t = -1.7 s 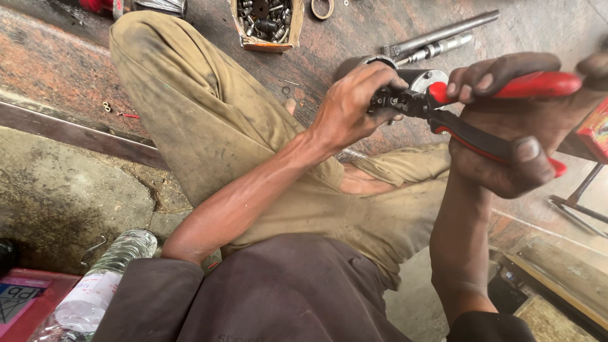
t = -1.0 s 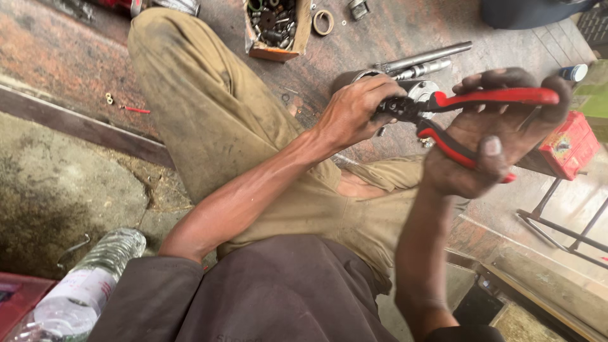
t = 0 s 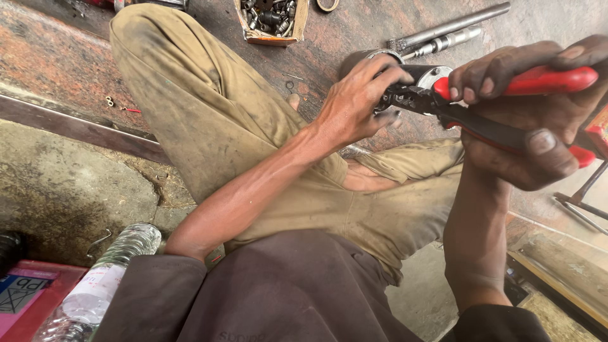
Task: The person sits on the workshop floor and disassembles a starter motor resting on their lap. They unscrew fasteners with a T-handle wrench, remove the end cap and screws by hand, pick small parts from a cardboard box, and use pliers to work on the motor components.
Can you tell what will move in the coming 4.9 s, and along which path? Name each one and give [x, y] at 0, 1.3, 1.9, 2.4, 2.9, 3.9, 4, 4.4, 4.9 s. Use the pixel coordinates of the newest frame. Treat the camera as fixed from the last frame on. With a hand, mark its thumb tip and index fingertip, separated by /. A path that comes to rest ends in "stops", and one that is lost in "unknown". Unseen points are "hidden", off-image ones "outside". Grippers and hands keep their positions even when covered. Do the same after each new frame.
red and black pliers: [475, 106] [465, 106] [468, 108] [471, 108] [466, 107] [474, 103] [472, 101] [481, 100] [495, 108]
black and silver starter motor: [410, 81] [408, 80] [414, 84] [415, 85] [411, 84] [417, 91] [415, 87] [418, 95] [407, 98]
left hand: [394, 122]/[402, 78] [399, 111]/[403, 81] [391, 105]/[396, 84] [405, 111]/[408, 81] [399, 113]/[401, 82] [385, 105]/[400, 69] [390, 105]/[403, 68] [411, 125]/[425, 70] [397, 125]/[419, 71]
right hand: [533, 133]/[566, 58] [520, 135]/[553, 59] [530, 115]/[596, 61] [529, 123]/[591, 47] [531, 133]/[540, 66] [532, 115]/[590, 51] [527, 115]/[591, 50] [531, 130]/[565, 35] [532, 128]/[518, 68]

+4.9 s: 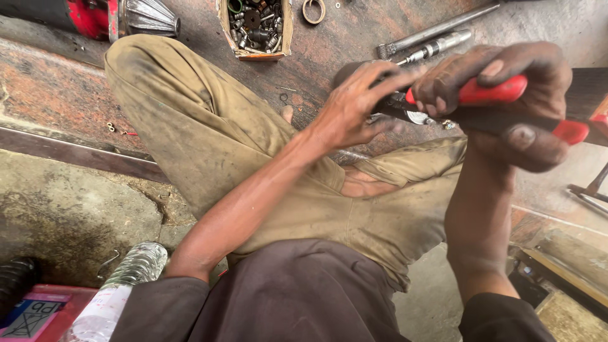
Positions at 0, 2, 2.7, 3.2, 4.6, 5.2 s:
red and black pliers: [480, 109] hidden [498, 166] [445, 88] [433, 114] [433, 114]
black and silver starter motor: [399, 103] [392, 85] [403, 88] [374, 88] [355, 49] [332, 67]
left hand: [391, 130]/[408, 75] [390, 110]/[392, 73] [384, 117]/[388, 68] [363, 111]/[359, 76] [353, 48]/[329, 34] [293, 36]/[295, 35]

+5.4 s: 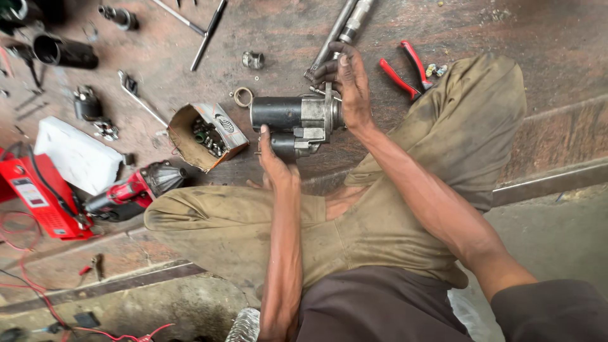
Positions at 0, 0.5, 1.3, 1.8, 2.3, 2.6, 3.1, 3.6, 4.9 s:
black and silver starter motor: [295, 122] [296, 121] [312, 105] [309, 108] [335, 100] [322, 108] [298, 118] [310, 129] [324, 107]
left hand: [263, 131]/[268, 124] [278, 128]/[276, 125] [297, 118]/[297, 122] [299, 125]/[251, 96] [330, 115]/[309, 77] [327, 119]/[305, 81] [300, 132]/[276, 98] [307, 155]/[291, 104] [324, 108]/[294, 64]
right hand: [341, 62]/[330, 49] [328, 68]/[320, 56] [330, 112]/[344, 59] [334, 110]/[346, 54] [352, 105]/[366, 51] [394, 100]/[404, 60] [412, 64]/[423, 37] [395, 112]/[401, 82] [343, 82]/[337, 49]

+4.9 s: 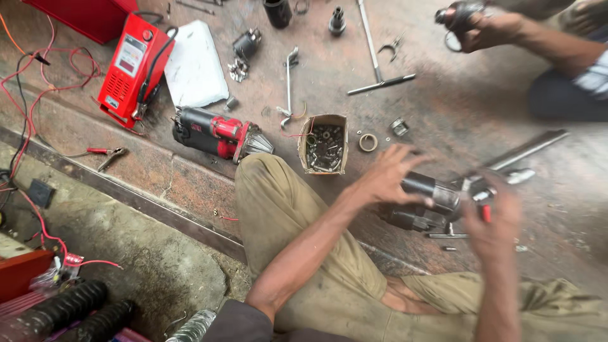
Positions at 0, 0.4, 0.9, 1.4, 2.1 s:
black and silver starter motor: [426, 202] [415, 192] [419, 197] [440, 201] [433, 191]
cardboard box of small parts: [325, 144] [328, 141] [333, 104] stops
left hand: [425, 203]/[430, 156] [349, 179]/[328, 122] [352, 144]/[339, 104] [389, 144]/[370, 111] [390, 134]/[367, 101]
right hand: [457, 199]/[475, 175] [409, 203]/[431, 170] [411, 207]/[434, 176] [444, 221]/[462, 199] [441, 232]/[461, 210]

